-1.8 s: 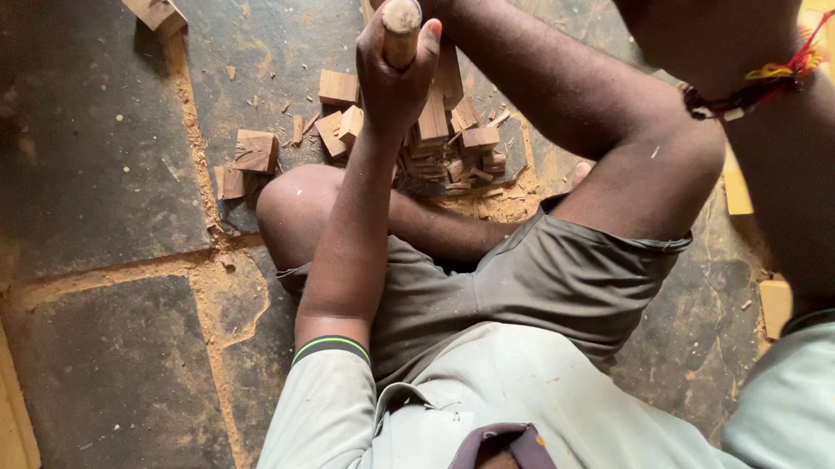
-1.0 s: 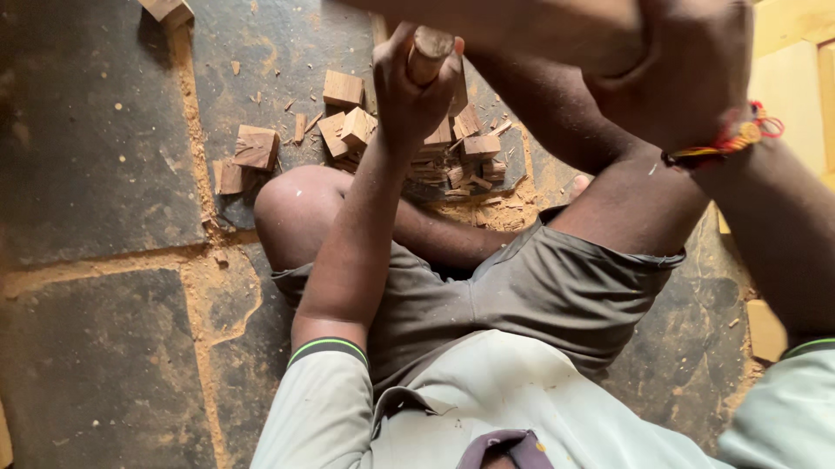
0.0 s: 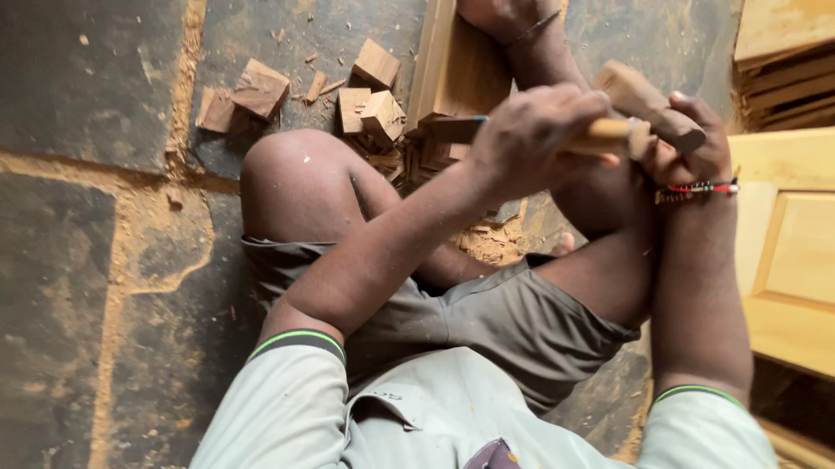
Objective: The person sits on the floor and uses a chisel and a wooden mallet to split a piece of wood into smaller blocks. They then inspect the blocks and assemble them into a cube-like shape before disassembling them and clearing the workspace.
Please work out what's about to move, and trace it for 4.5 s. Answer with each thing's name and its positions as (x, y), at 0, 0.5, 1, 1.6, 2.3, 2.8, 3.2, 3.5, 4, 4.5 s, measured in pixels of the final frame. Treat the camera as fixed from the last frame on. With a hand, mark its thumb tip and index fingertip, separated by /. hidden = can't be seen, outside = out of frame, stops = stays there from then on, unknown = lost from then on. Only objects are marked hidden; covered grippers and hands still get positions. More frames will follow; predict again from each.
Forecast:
wooden-handled chisel: (538, 133) (553, 138) (546, 110) (517, 113) (502, 119) (502, 120) (519, 141) (521, 142) (498, 141) (482, 140)
wooden mallet: (646, 104) (592, 58) (592, 58) hidden hidden hidden hidden hidden hidden hidden
left hand: (618, 155)/(598, 108) (620, 138)/(608, 101) (606, 101)/(592, 58) (576, 103)/(553, 67) (560, 117)/(548, 83) (563, 122)/(551, 95) (566, 133)/(550, 104) (558, 128)/(536, 94) (553, 136)/(534, 109) (549, 143)/(532, 121)
right hand: (678, 96)/(653, 108) (670, 114)/(675, 98) unknown

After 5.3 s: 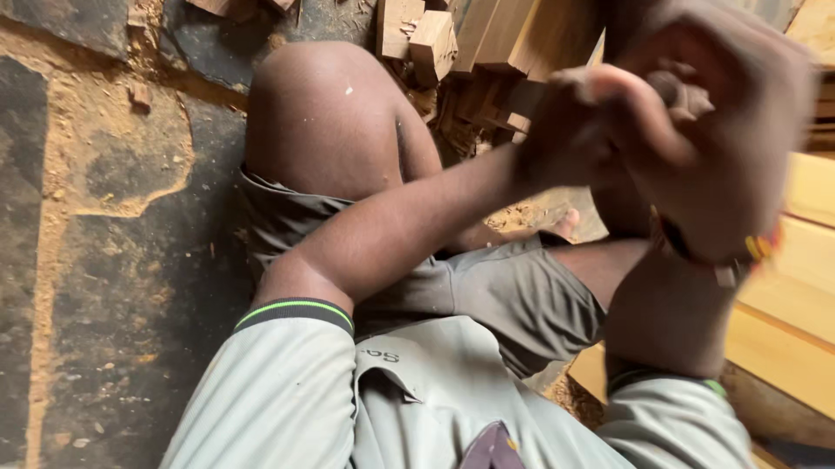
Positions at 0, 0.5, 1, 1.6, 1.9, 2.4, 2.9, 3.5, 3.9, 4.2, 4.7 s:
wooden-handled chisel: (581, 120) (610, 150) (586, 136) (611, 152) (602, 152) (579, 143) (554, 133) (577, 144) (585, 120) (590, 99) outside
left hand: (645, 159)/(641, 119) (642, 159)/(644, 121) (655, 151)/(647, 116) (658, 161)/(663, 109) (658, 156)/(661, 107) (653, 155)/(651, 110) (644, 166)/(635, 125) (656, 157)/(647, 120) (642, 141)/(631, 115) (649, 99)/(628, 74) outside
right hand: (575, 94)/(614, 91) (621, 102)/(649, 97) (636, 99)/(657, 102) (614, 93)/(651, 96) (595, 83)/(642, 88) (593, 88)/(631, 85) (562, 97)/(610, 86) (590, 92)/(629, 87) (628, 97)/(657, 68) (633, 110)/(656, 85) (575, 183)/(575, 175)

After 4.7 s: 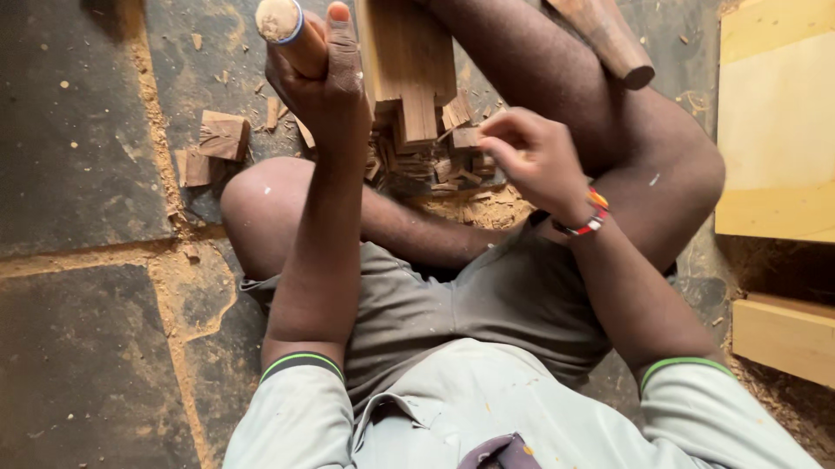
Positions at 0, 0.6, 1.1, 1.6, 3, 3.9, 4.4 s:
wooden-handled chisel: (300, 52) (340, 47) (279, 79) (301, 104) (466, 1) (478, 31) (479, 28)
wooden mallet: (600, 33) (600, 33) (600, 33) (627, 53) (615, 22) stops
small wooden block: (467, 138) (474, 165) stops
left hand: (344, 22)/(327, 40) (372, 25)/(345, 13) (309, 50)/(312, 47) (334, 88)/(334, 70) outside/(484, 9) outside/(516, 15) unknown
right hand: (489, 149)/(492, 141) (454, 171)/(465, 149) (672, 60)/(690, 31) (609, 79)/(627, 44) (448, 127)/(450, 60) (453, 114)/(453, 83) (451, 112)/(451, 82)

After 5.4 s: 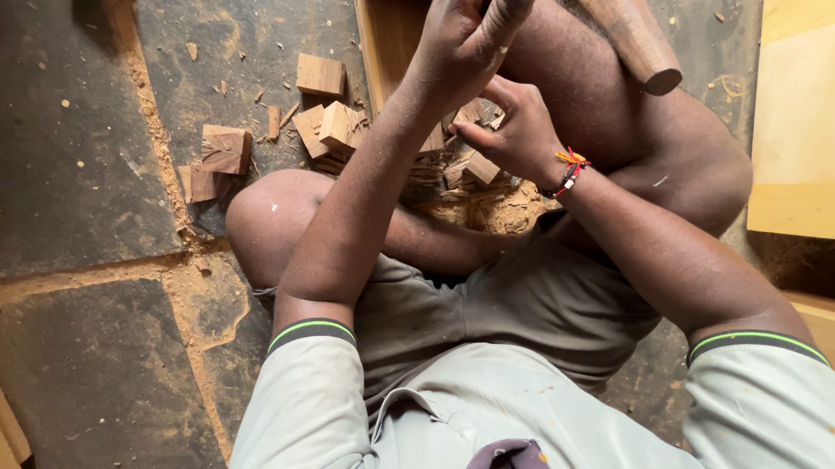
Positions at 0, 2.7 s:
wooden-handled chisel: (480, 33) (542, 42)
wooden mallet: (633, 39) (807, 106)
left hand: outside/(512, 18) (578, 41)/(560, 40)
right hand: (453, 124)/(451, 92) (745, 121)/(801, 93)

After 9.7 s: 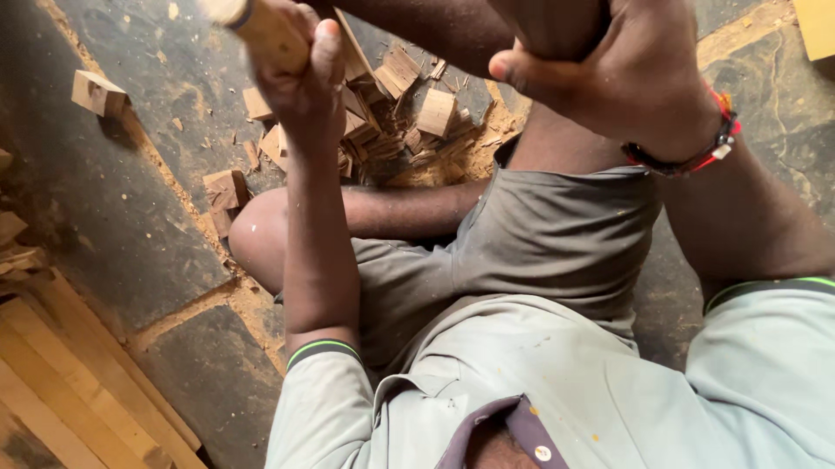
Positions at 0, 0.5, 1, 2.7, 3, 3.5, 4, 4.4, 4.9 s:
wooden-handled chisel: (271, 34) (315, 42) hidden hidden outside (377, 4) outside (334, 23) (353, 12)
wooden mallet: (555, 26) (439, 37) (323, 48) outside outside outside outside outside outside
left hand: (327, 33)/(302, 35) (361, 39)/(343, 35) (363, 61)/(362, 78) unknown

